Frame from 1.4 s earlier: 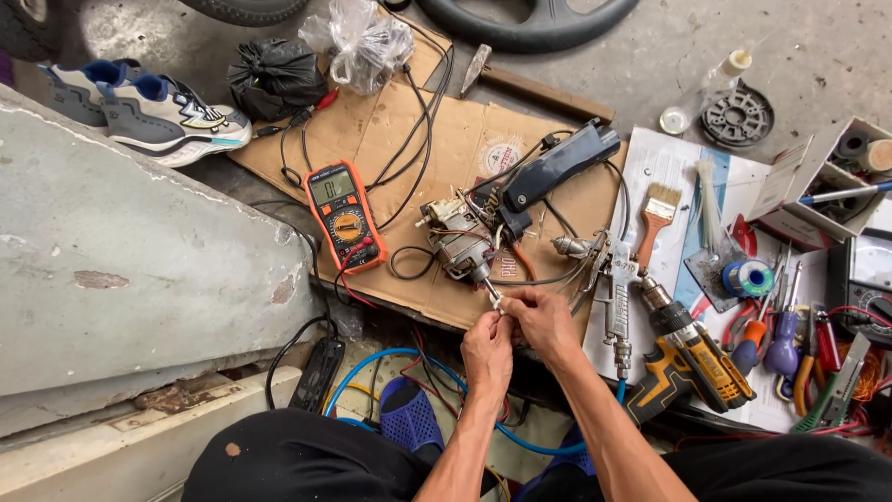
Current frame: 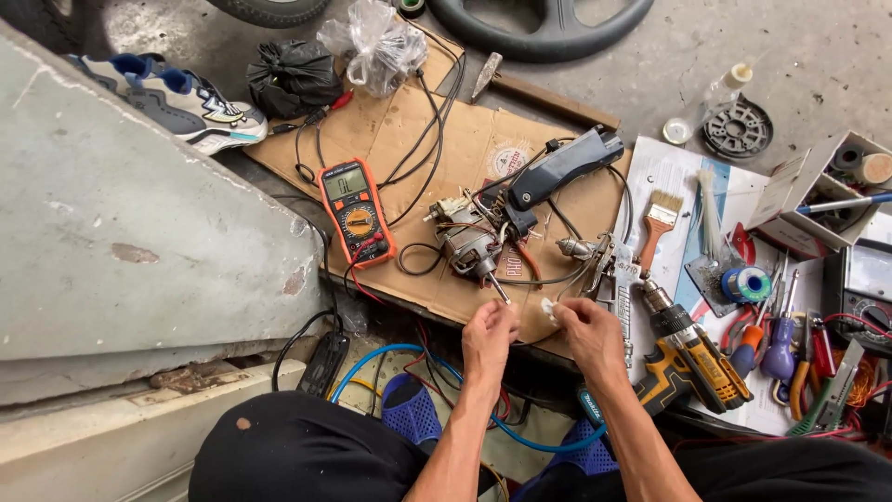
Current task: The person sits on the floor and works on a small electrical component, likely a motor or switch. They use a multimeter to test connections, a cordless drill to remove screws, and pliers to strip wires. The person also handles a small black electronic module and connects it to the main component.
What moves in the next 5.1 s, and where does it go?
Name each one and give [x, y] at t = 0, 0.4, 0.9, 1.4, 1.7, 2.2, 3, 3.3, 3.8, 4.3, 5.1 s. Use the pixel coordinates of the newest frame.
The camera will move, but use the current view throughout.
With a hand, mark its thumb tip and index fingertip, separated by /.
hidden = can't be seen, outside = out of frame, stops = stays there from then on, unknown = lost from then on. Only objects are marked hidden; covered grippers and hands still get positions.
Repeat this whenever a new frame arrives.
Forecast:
small crumpled white tissue: [549, 310] [550, 325] [549, 326] [551, 326] [551, 327] [551, 326] [551, 325] [550, 325] [536, 283] [502, 296] hidden
left hand: [515, 309]/[509, 301] [509, 295]/[508, 289] [505, 291]/[507, 289] [506, 293]/[504, 286] [504, 293]/[505, 287] [502, 288]/[504, 287] [503, 293]/[505, 290] [501, 288]/[505, 289] [517, 304]/[517, 301] [519, 305]/[523, 305] [505, 312]/[509, 314]
right hand: [553, 310]/[551, 309] [551, 325]/[553, 325] [552, 324]/[554, 325] [554, 323]/[554, 324] [554, 323]/[555, 324] [554, 324]/[556, 325] [554, 323]/[555, 325] [553, 324]/[555, 324] [538, 291]/[542, 277] [501, 293]/[503, 292] [492, 294]/[500, 295]

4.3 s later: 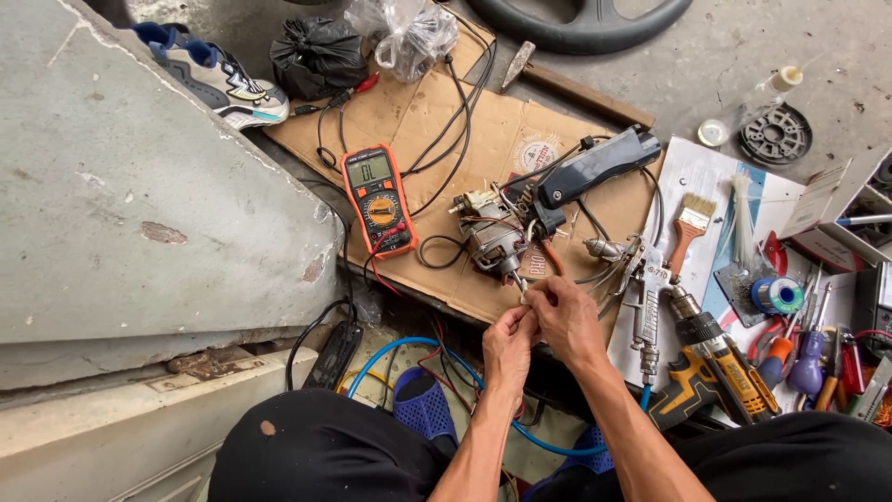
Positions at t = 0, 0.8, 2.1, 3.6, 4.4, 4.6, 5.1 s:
small crumpled white tissue: [525, 296] hidden [541, 287] [517, 290] [518, 303] [544, 311] [525, 336]
left hand: [544, 306]/[548, 306] [527, 312]/[530, 315] [522, 311]/[538, 308] [522, 309]/[527, 314] [520, 311]/[531, 312] [523, 312]/[536, 312] [503, 233]/[470, 243]
right hand: [524, 293]/[526, 291] [515, 293]/[522, 295] [550, 288]/[549, 287] [519, 303]/[522, 312] [524, 303]/[523, 311] [551, 305]/[542, 302] [527, 309]/[516, 326]

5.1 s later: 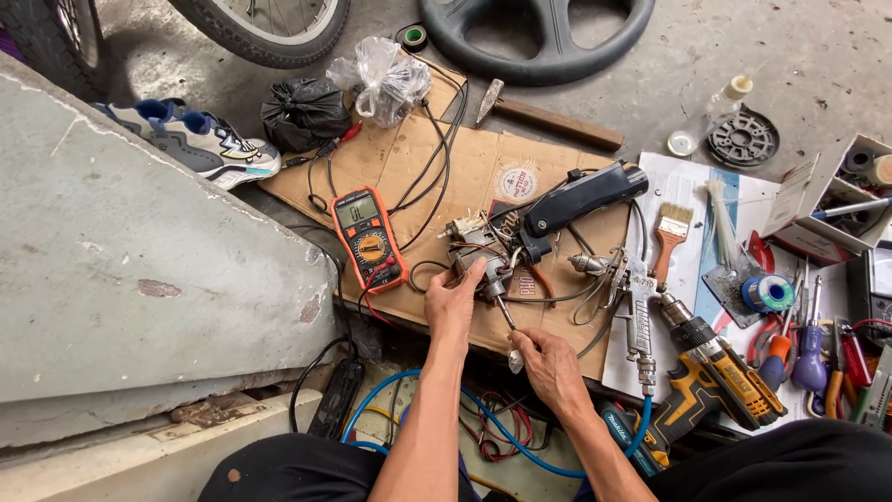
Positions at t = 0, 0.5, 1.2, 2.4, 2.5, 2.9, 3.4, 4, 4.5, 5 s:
fan motor assembly with black plastic neck: [478, 262] [478, 261] [481, 261] [482, 262] [479, 260] [475, 262] [478, 258] [519, 292] [510, 306] [519, 305]
small crumpled white tissue: [516, 360] [514, 361] [515, 361] [516, 360] [524, 358] [567, 314] stops
left hand: [482, 260]/[455, 273] [482, 260]/[459, 273] [482, 261]/[461, 273] [481, 262]/[463, 276] [481, 261]/[463, 274] [446, 264]/[442, 269] [453, 265]/[455, 265] [499, 318]/[499, 316] [493, 330]/[495, 318] [509, 313]/[487, 318]
right hand: [516, 333]/[508, 350] [514, 333]/[513, 353] [515, 336]/[519, 358] [516, 339]/[513, 349] [523, 336]/[518, 337] [490, 258]/[485, 252] [475, 265]/[481, 262] [539, 316]/[523, 310] [537, 330]/[522, 311] [582, 358]/[592, 315]

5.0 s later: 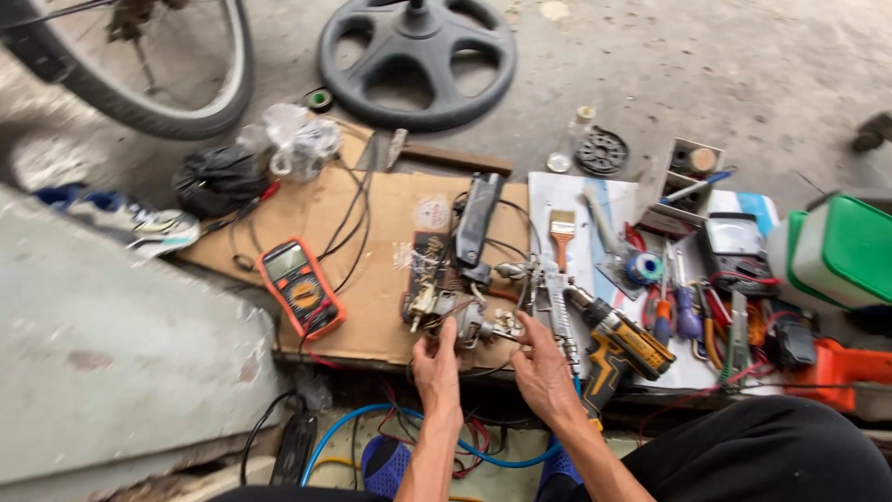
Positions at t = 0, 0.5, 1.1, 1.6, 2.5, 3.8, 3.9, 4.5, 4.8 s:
fan motor assembly with black plastic neck: [454, 315] [461, 304] [409, 241] [457, 273] [445, 281] [448, 289] [448, 289] [448, 274] [443, 280]
yellow and black cordless drill: [616, 346] [616, 346] [616, 346] [616, 346] [746, 350] [707, 344] [706, 343] [600, 336] [582, 345]
silver spray gun with blue hose: [549, 283] [549, 283] [549, 283] [549, 283] [549, 283] [574, 274] [576, 271] [582, 266] [582, 266]
left hand: [447, 323]/[430, 335] [470, 315]/[442, 328] [410, 282]/[403, 262] [477, 302]/[463, 286] [476, 305]/[429, 270] [585, 315]/[544, 279] [585, 314]/[547, 277] [469, 264]/[460, 247] [477, 265]/[466, 251]
right hand: [515, 348]/[517, 310] [501, 316]/[506, 309] [489, 319]/[484, 307] [635, 378]/[628, 365] [689, 388]/[724, 396] [701, 324]/[690, 315] [698, 327]/[680, 317] [599, 328]/[586, 316] [578, 332]/[567, 324]

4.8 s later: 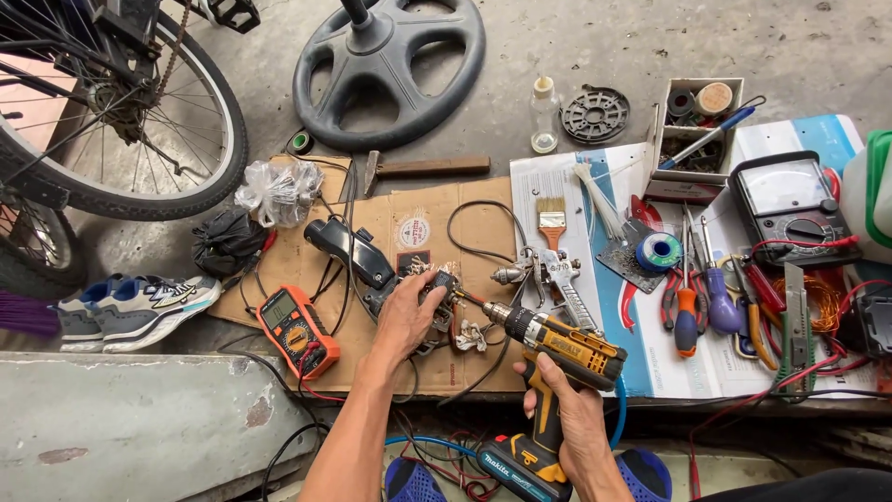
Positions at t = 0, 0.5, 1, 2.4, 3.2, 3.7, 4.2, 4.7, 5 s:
yellow and black cordless drill: [560, 365] [562, 370] [565, 372] [565, 375] [568, 379] [583, 384] [616, 339] [609, 279] [621, 285]
left hand: [441, 289]/[436, 272] [440, 298]/[436, 272] [440, 297]/[438, 275] [441, 298]/[435, 280] [442, 300]/[438, 279] [444, 292]/[437, 275] [438, 289]/[432, 272] [422, 297]/[422, 293] [419, 300]/[423, 297]
right hand: [542, 357]/[542, 342] [545, 361]/[544, 344] [550, 365]/[547, 348] [545, 368]/[536, 363] [550, 373]/[549, 362] [562, 378]/[554, 363] [599, 325]/[597, 315] [591, 259]/[593, 258] [605, 267]/[605, 264]

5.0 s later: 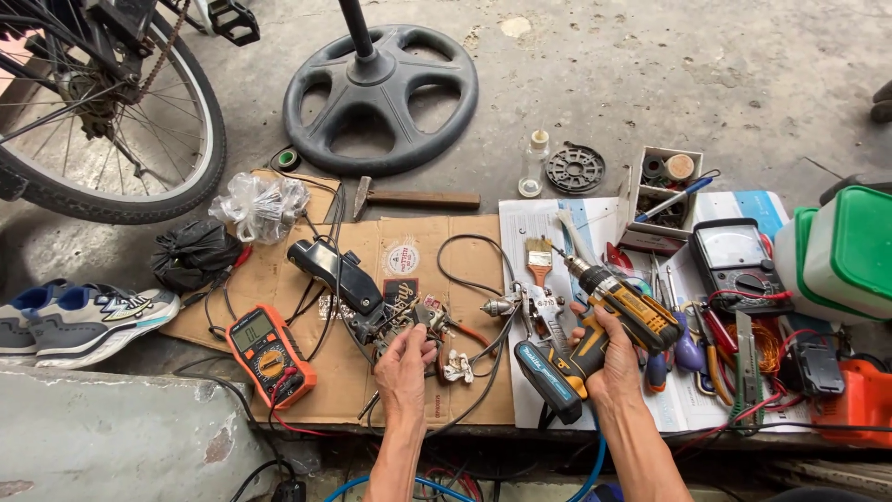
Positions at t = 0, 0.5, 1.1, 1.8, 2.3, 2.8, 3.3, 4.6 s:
small crumpled white tissue: [459, 367] [459, 367] [452, 364] [428, 337] [429, 325] [445, 325] [420, 319] [425, 335]
left hand: [420, 328]/[420, 326] [415, 342]/[406, 328] [414, 348]/[400, 320] [428, 373]/[421, 324] [430, 370]/[430, 330] [435, 362]/[427, 330] stops
right hand: [596, 306]/[593, 304] [601, 317]/[595, 321] [452, 378]/[450, 367] [419, 353]/[425, 328] [427, 335]/[430, 333] [441, 337]/[447, 339] [416, 324]/[425, 324] [425, 344]/[433, 344]

